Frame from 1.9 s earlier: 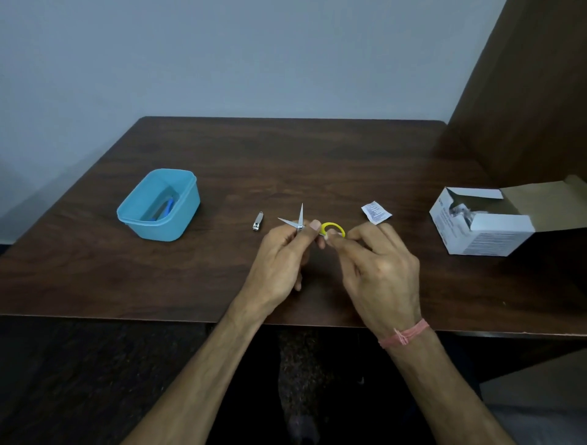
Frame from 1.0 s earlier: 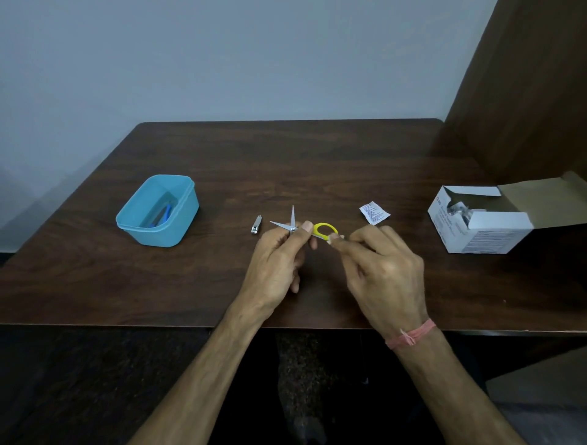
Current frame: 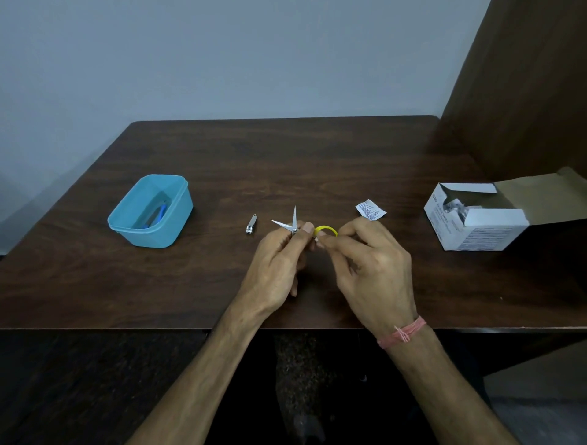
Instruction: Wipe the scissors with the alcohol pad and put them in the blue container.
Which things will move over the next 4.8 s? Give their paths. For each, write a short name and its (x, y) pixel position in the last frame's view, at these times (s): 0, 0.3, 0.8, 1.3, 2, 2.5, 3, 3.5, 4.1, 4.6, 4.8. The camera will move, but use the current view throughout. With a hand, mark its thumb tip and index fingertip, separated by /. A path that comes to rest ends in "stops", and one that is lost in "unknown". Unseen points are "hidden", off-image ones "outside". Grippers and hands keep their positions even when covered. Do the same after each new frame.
small white alcohol pad: (317, 239) (315, 235) (314, 231) (325, 229) (327, 226) (333, 229) (334, 238) (339, 233) (337, 235) (351, 235) (356, 231)
left hand: (306, 225)/(313, 254) (303, 223)/(313, 256) (302, 223)/(312, 254) (302, 223)/(311, 255) (298, 221)/(311, 252) (295, 216)/(313, 242) (306, 222)/(317, 253) (309, 224)/(319, 253) stops
right hand: (333, 235)/(327, 237) (331, 232)/(323, 227) (328, 231)/(322, 228) (336, 230)/(330, 226) (339, 229)/(335, 224) (339, 230)/(340, 230) (333, 242)/(348, 231) (337, 237)/(354, 222) (337, 241)/(352, 219) (348, 241)/(344, 229) (354, 240)/(352, 227)

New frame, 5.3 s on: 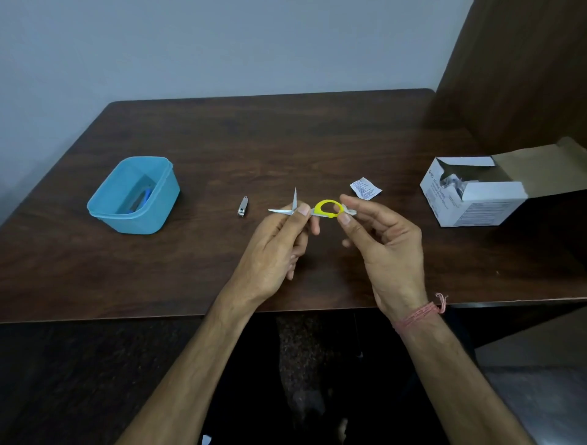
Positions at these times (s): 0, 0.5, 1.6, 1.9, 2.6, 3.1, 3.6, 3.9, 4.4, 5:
small yellow-handled scissors: (305, 213) (307, 215) (306, 218) (304, 217) (298, 211) (301, 213) (302, 213) (311, 217) (311, 216) (312, 226)
small white alcohol pad: (349, 212) (350, 212) (334, 216) (335, 216) (336, 213) (338, 217) (340, 215) (334, 220) (338, 215) (350, 212)
left hand: (302, 205)/(314, 236) (304, 207)/(315, 238) (304, 209)/(315, 243) (303, 207)/(314, 241) (297, 203)/(312, 233) (297, 203)/(310, 236) (300, 205)/(304, 243) (309, 208)/(313, 243) (309, 209)/(316, 239) (314, 216)/(306, 253)
right hand: (343, 219)/(346, 200) (351, 217)/(348, 200) (341, 222)/(336, 207) (343, 221)/(337, 204) (346, 219)/(336, 201) (344, 218)/(336, 210) (342, 221)/(338, 213) (333, 224)/(326, 229) (339, 222)/(333, 220) (353, 221)/(351, 208)

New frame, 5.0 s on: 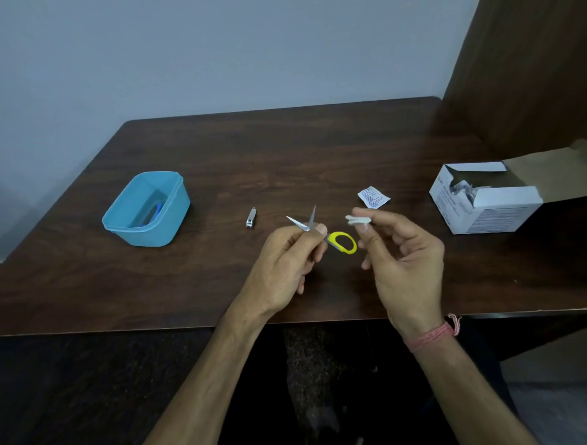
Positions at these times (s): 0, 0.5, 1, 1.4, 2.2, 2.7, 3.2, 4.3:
small yellow-handled scissors: (319, 236) (328, 242) (326, 242) (331, 243) (327, 241) (326, 245) (333, 244) (337, 259)
small white alcohol pad: (358, 220) (332, 227) (326, 226) (343, 221) (365, 199) (331, 236) (339, 233) (343, 224)
left hand: (321, 225)/(314, 262) (333, 227)/(328, 250) (329, 235)/(327, 250) (333, 235)/(327, 254) (336, 236)/(330, 270) (335, 235)/(328, 273) (344, 238)/(342, 250) (345, 259)/(333, 274)
right hand: (360, 229)/(358, 217) (340, 230)/(343, 225) (335, 228)/(336, 224) (349, 222)/(353, 223) (371, 212)/(360, 202) (340, 239)/(332, 238) (346, 234)/(340, 233) (350, 227)/(348, 223)

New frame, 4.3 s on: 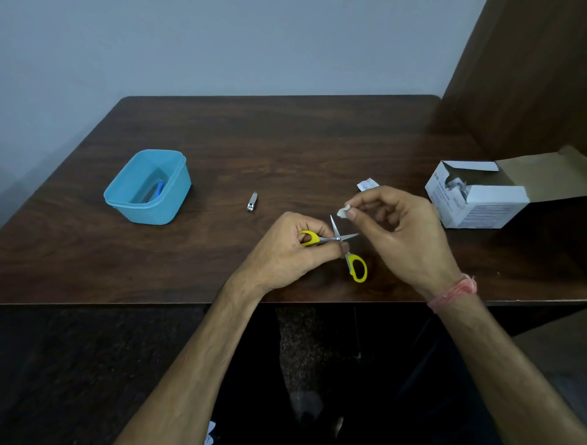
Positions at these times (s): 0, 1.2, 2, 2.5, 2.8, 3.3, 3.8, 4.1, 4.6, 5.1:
small yellow-handled scissors: (337, 245) (324, 228) (315, 221) (318, 224) (318, 226) (326, 216) (310, 218) (319, 221) stops
small white alcohol pad: (344, 212) (359, 227) (320, 214) (315, 226) (310, 233) (322, 220) (320, 224) (341, 211) (343, 215) (312, 237)
left hand: (344, 245)/(332, 259) (311, 206)/(332, 222) (310, 201)/(331, 219) (289, 180)/(341, 227) (281, 177)/(341, 231) (314, 197)/(328, 228) (306, 199)/(320, 208) (308, 203)/(320, 208) (314, 209)/(320, 213) (316, 210)/(319, 212)
right hand: (351, 214)/(350, 211) (362, 231)/(361, 225) (330, 219)/(326, 212) (331, 228)/(326, 225) (325, 230)/(322, 226) (334, 227)/(333, 220) (332, 227)/(329, 224) (349, 215)/(347, 214) (352, 218)/(348, 217) (326, 235)/(319, 233)

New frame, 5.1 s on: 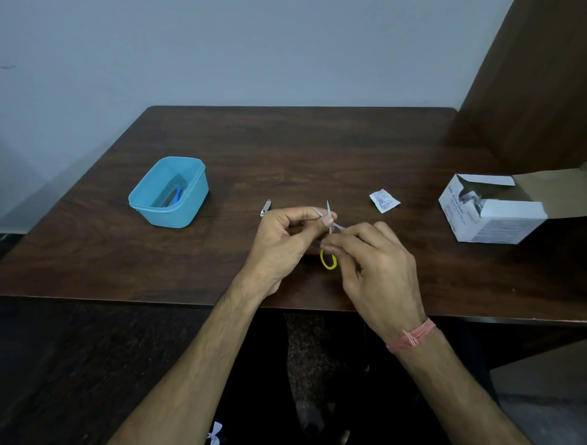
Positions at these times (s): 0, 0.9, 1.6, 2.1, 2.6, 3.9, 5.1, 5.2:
small yellow-handled scissors: (332, 233) (337, 242) (338, 244) (340, 246) (338, 245) (338, 247) (313, 206) (318, 209)
small white alcohol pad: (323, 246) (326, 264) (323, 272) (333, 279) (333, 253) (338, 263) (312, 235) (311, 234)
left hand: (328, 220)/(330, 221) (334, 226)/(335, 234) (337, 228)/(336, 237) (335, 229)/(336, 234) (334, 229)/(337, 232) (335, 229)/(338, 239) (296, 200)/(306, 195) (300, 202)/(309, 196)
right hand: (337, 245)/(330, 242) (335, 262)/(331, 263) (335, 276)/(331, 273) (349, 283)/(342, 281) (343, 258)/(341, 255) (346, 268)/(345, 265) (312, 250)/(304, 242) (306, 251)/(296, 239)

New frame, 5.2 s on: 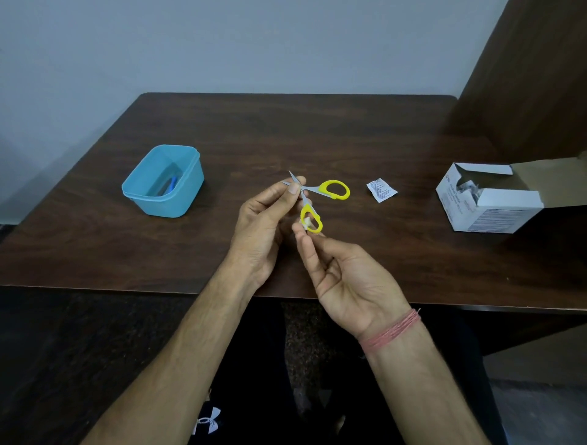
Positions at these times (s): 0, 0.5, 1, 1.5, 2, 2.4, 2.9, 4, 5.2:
small yellow-handled scissors: (315, 197) (320, 201) (328, 210) (326, 216) (329, 216) (329, 218) (332, 237) (345, 208) (138, 163)
small white alcohol pad: (307, 223) (315, 223) (332, 227) (323, 216) (329, 220) (329, 213) (340, 203) (357, 208) (287, 216)
left hand: (296, 190)/(306, 185) (303, 195)/(313, 189) (309, 198)/(317, 196) (317, 206)/(324, 204) (314, 204)/(323, 206) (318, 205)/(326, 207) (330, 217)/(337, 223) (327, 214)/(325, 205) (120, 162)/(122, 162)
right hand: (303, 240)/(293, 228) (312, 232)/(299, 220) (343, 227)/(338, 228) (333, 216)/(334, 213) (339, 225)/(341, 222) (340, 218)/(340, 217) (350, 202)/(349, 201) (361, 210)/(358, 209) (295, 214)/(292, 215)

